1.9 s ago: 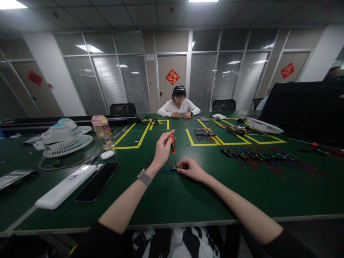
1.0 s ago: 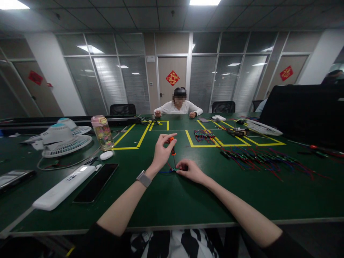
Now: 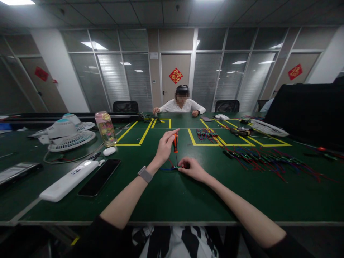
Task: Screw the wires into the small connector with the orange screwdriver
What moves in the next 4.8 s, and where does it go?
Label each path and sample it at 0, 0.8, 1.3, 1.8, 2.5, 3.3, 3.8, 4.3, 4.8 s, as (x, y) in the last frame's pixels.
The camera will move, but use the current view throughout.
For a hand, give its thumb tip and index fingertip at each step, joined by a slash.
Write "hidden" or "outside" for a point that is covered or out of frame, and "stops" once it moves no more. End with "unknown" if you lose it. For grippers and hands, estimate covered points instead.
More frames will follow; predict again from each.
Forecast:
left hand: (176, 136)/(179, 131) (180, 138)/(182, 132) (179, 138)/(180, 132) (178, 138)/(183, 132) (183, 140)/(184, 136) (178, 137)/(179, 131) stops

